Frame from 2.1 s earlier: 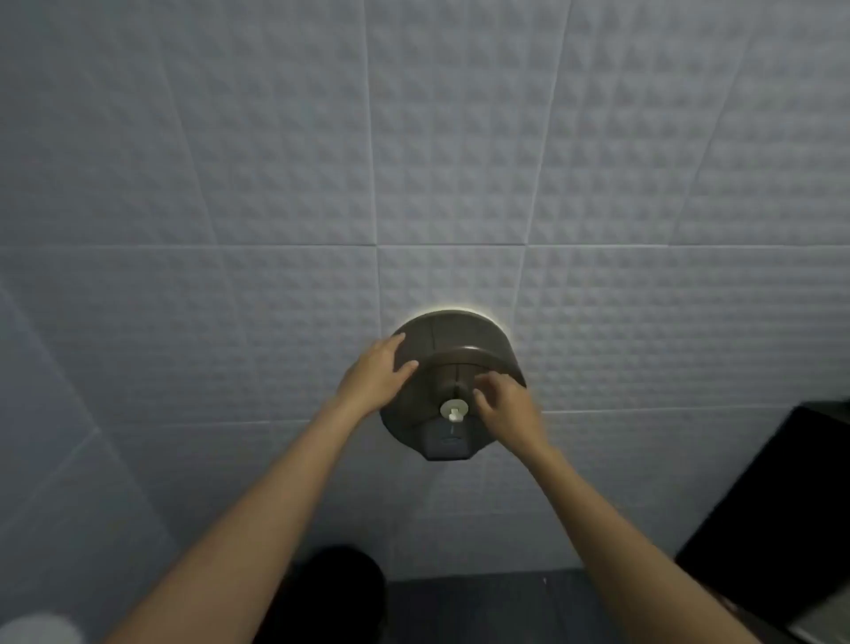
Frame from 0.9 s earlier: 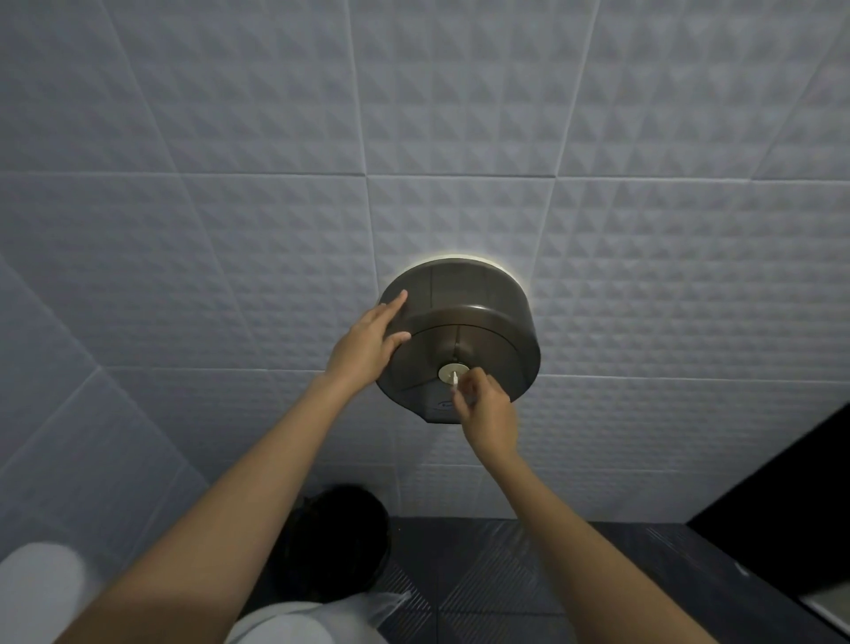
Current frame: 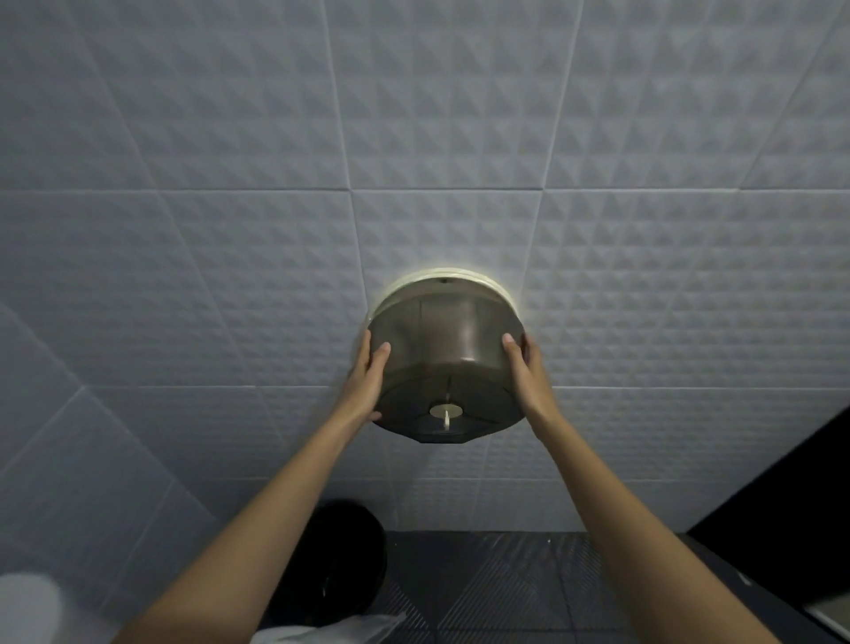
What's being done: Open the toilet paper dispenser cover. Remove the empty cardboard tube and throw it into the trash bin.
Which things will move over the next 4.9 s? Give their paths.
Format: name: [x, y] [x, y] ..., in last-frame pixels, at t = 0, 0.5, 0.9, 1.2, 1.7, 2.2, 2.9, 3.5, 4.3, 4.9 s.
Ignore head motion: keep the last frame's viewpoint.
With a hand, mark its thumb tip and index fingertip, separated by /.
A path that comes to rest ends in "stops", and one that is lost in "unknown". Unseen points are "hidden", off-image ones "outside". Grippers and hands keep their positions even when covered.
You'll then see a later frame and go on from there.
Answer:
smoky gray dispenser cover: [448, 364] [451, 458] [442, 474] [442, 473] [439, 476] [445, 467] stops
empty cardboard tube: hidden [443, 345] [443, 345] [443, 345] [443, 345] [440, 343] [348, 452] [317, 547] [318, 608] [318, 608]
translucent plastic wrapper: [335, 631] [335, 631] [335, 631] [335, 631] [335, 631] [335, 631] [335, 631] [335, 631] [335, 631] outside
left hand: [384, 342]/[366, 331] [397, 425]/[370, 414] [388, 502]/[359, 451] [390, 510]/[362, 459] [388, 511]/[362, 468] [393, 521]/[362, 483] outside/[252, 626] outside outside outside
right hand: [504, 331]/[519, 332] [522, 429]/[523, 398] [503, 493]/[520, 442] [505, 503]/[522, 445] [463, 416]/[495, 380] [419, 355]/[460, 332] [345, 455]/[373, 441] [307, 539]/[328, 531] [347, 583]/[342, 579] outside

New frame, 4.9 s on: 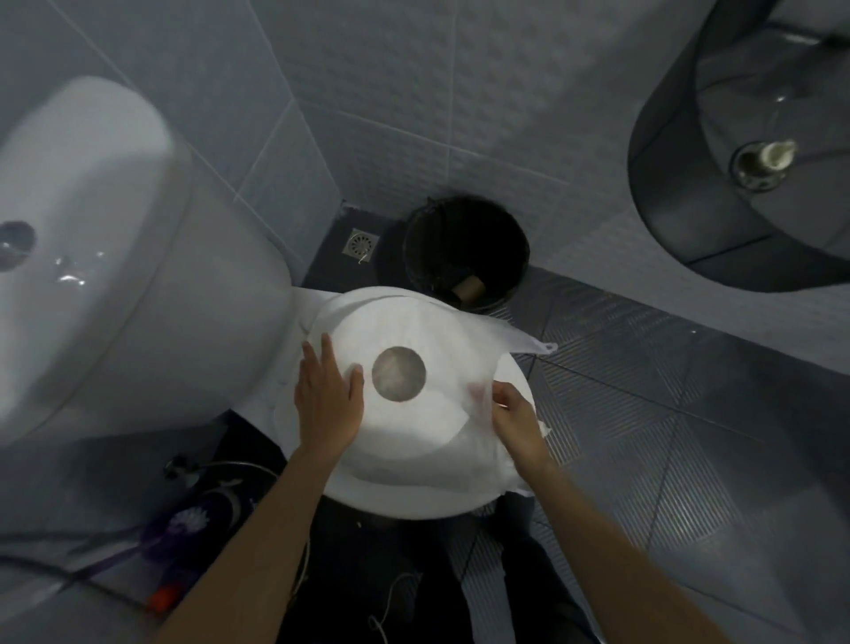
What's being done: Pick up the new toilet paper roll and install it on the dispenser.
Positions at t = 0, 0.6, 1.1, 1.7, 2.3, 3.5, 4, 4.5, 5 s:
large white toilet paper roll: [398, 374] [398, 374] [437, 387] [455, 372] [540, 342] [588, 351] [831, 240] hidden hidden
translucent plastic wrapper: [428, 396] [417, 385] [424, 391] [417, 387] [423, 360] [550, 313] stops
left hand: [355, 366]/[323, 336] [349, 359]/[312, 345] [338, 343]/[350, 350] [318, 363]/[319, 368] [425, 361]/[404, 320] [506, 361]/[461, 317] outside/[581, 118] unknown
right hand: [472, 388]/[477, 390] [419, 371]/[476, 360] [456, 373]/[507, 356] [475, 353]/[527, 342] [561, 346]/[598, 350] [624, 367]/[652, 375] outside unknown

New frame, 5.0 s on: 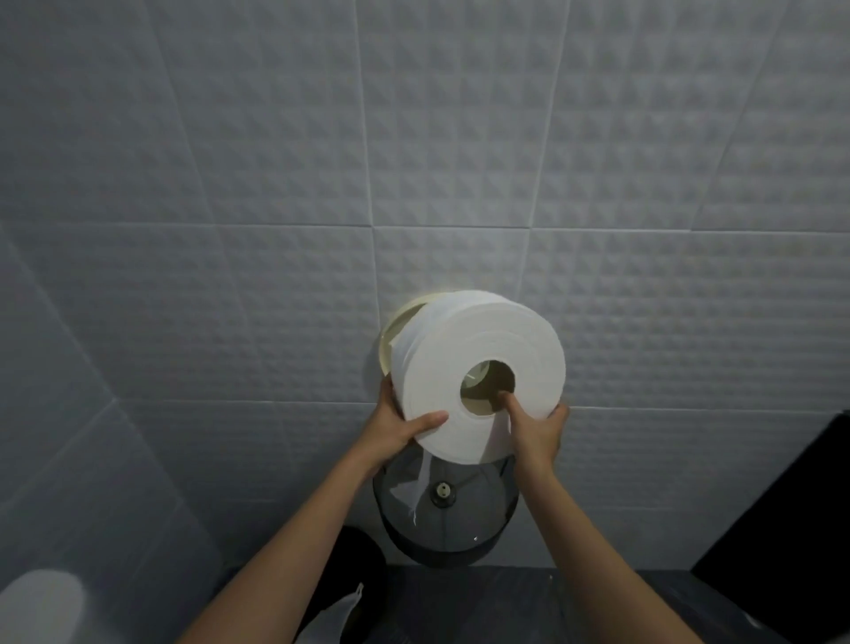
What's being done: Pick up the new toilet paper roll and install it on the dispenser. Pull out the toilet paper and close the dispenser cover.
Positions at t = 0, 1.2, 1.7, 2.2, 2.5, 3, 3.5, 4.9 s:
large white toilet paper roll: [481, 378] [456, 386] [450, 368] stops
left hand: [450, 417]/[408, 368] [441, 374]/[423, 322] [429, 363]/[422, 318] [425, 368]/[402, 327] [407, 465]/[367, 431] [402, 511]/[379, 465] [430, 495]/[429, 484] [422, 509]/[430, 481]
right hand: [504, 392]/[542, 396] [474, 383]/[512, 370] [482, 356]/[503, 340] [487, 367]/[507, 354] [486, 489]/[514, 465] [477, 527]/[505, 498] stops

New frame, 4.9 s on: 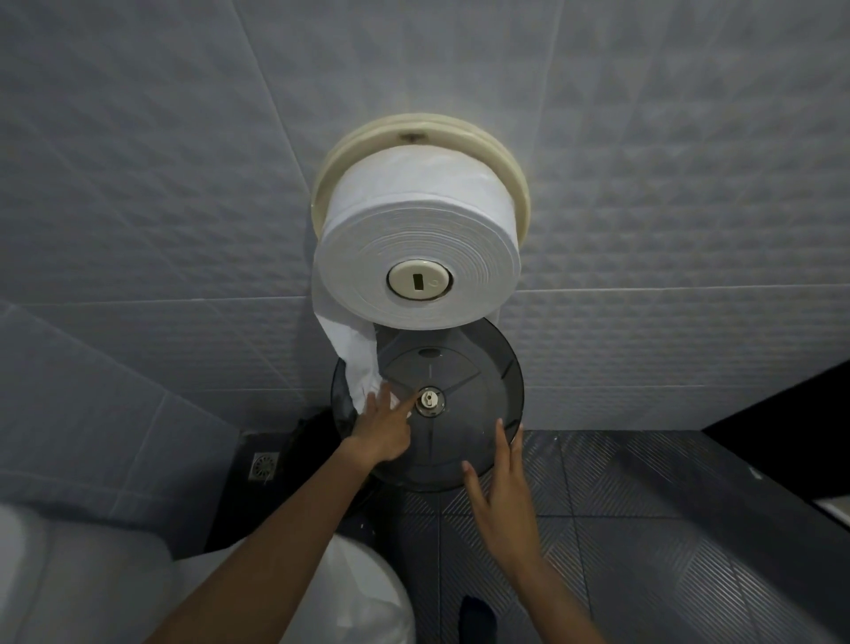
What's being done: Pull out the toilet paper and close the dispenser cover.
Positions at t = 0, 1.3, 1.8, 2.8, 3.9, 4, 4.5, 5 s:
smoky gray dispenser cover: [429, 402] [429, 402] [429, 402] [429, 402] [419, 417] [418, 416] [418, 411] [425, 405]
left hand: [402, 424]/[413, 388] [446, 383]/[441, 343] [422, 390]/[431, 359] [439, 405]/[426, 368] [383, 436]/[380, 443] [383, 439]/[382, 444] [427, 381]/[426, 370] [458, 384]/[443, 361]
right hand: [462, 463]/[500, 415] [464, 465]/[502, 420] [466, 479]/[498, 430] [466, 483]/[500, 432] [442, 500]/[473, 408] [444, 497]/[462, 407] [438, 491]/[457, 404] [439, 489]/[455, 409]

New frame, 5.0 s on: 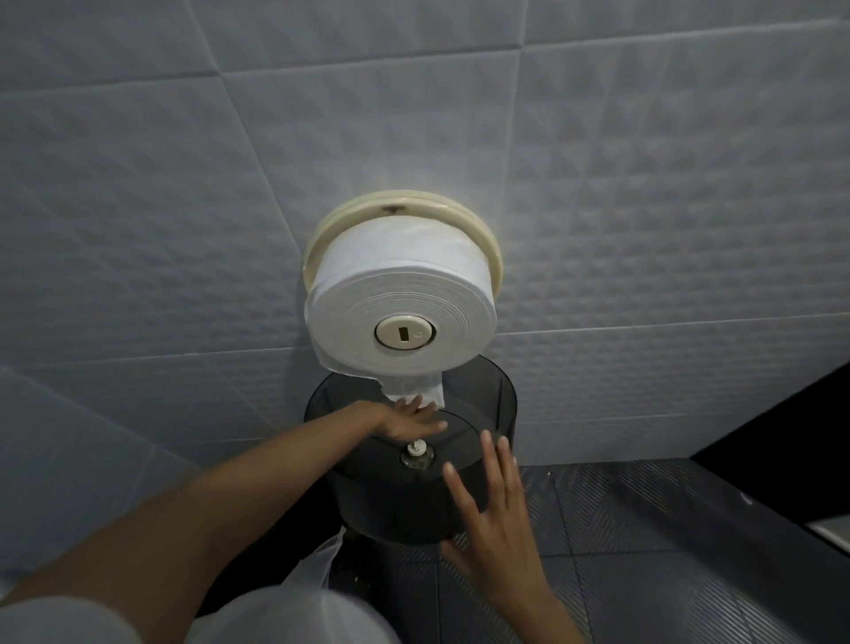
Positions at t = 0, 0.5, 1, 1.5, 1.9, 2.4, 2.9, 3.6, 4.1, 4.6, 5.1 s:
smoky gray dispenser cover: [414, 451] [412, 455] [413, 453] [416, 438] [410, 352] [413, 315] [412, 306] [419, 300] [419, 299] [427, 286] [427, 286]
left hand: [446, 428]/[432, 405] [460, 412]/[431, 385] [461, 403]/[433, 376] [366, 414]/[365, 425] [358, 456]/[317, 336] [339, 332]/[308, 260] [335, 310]/[313, 241] [334, 312]/[312, 243] [335, 314]/[313, 244] [280, 362]/[272, 318] outside
right hand: [431, 536]/[442, 456] [438, 540]/[438, 464] [436, 540]/[440, 461] [427, 528]/[441, 422] [418, 428]/[435, 330] [417, 310]/[442, 251] [420, 291]/[444, 234] [403, 361]/[401, 368] [400, 368]/[397, 370] [375, 413]/[380, 404] [285, 614]/[298, 590]

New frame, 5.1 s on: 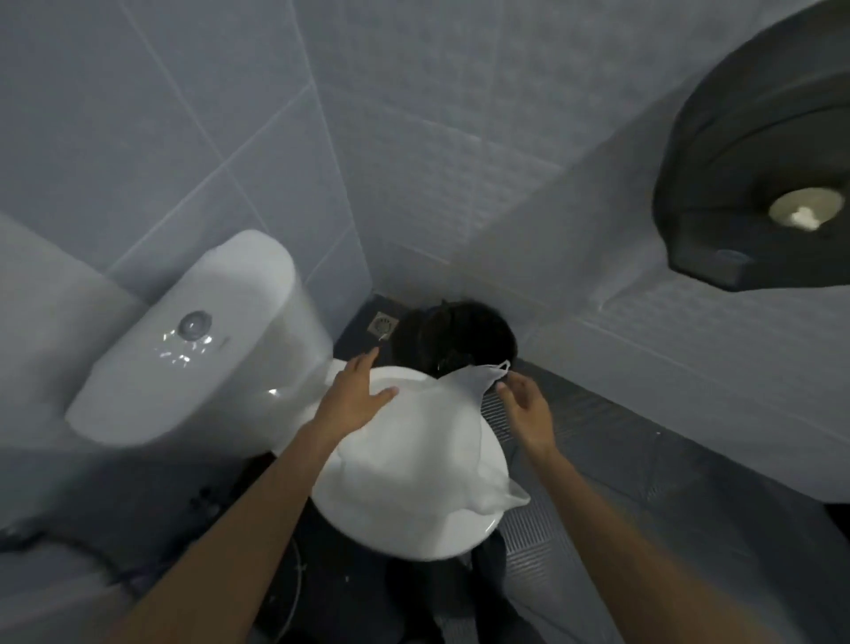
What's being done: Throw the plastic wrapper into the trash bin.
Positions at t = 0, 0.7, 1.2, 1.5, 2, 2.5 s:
translucent plastic wrapper: [425, 445] [425, 445] [443, 437] [438, 422] [440, 407] [454, 390]
left hand: [398, 388]/[374, 348] [405, 466]/[367, 414] [430, 433]/[427, 424] [416, 416]/[406, 417] [402, 389]/[409, 389] [403, 392]/[399, 371]
right hand: [497, 388]/[502, 380] [427, 427]/[446, 399] [429, 395]/[428, 410] [447, 400]/[450, 371] [444, 405]/[457, 409] [456, 382]/[473, 374]

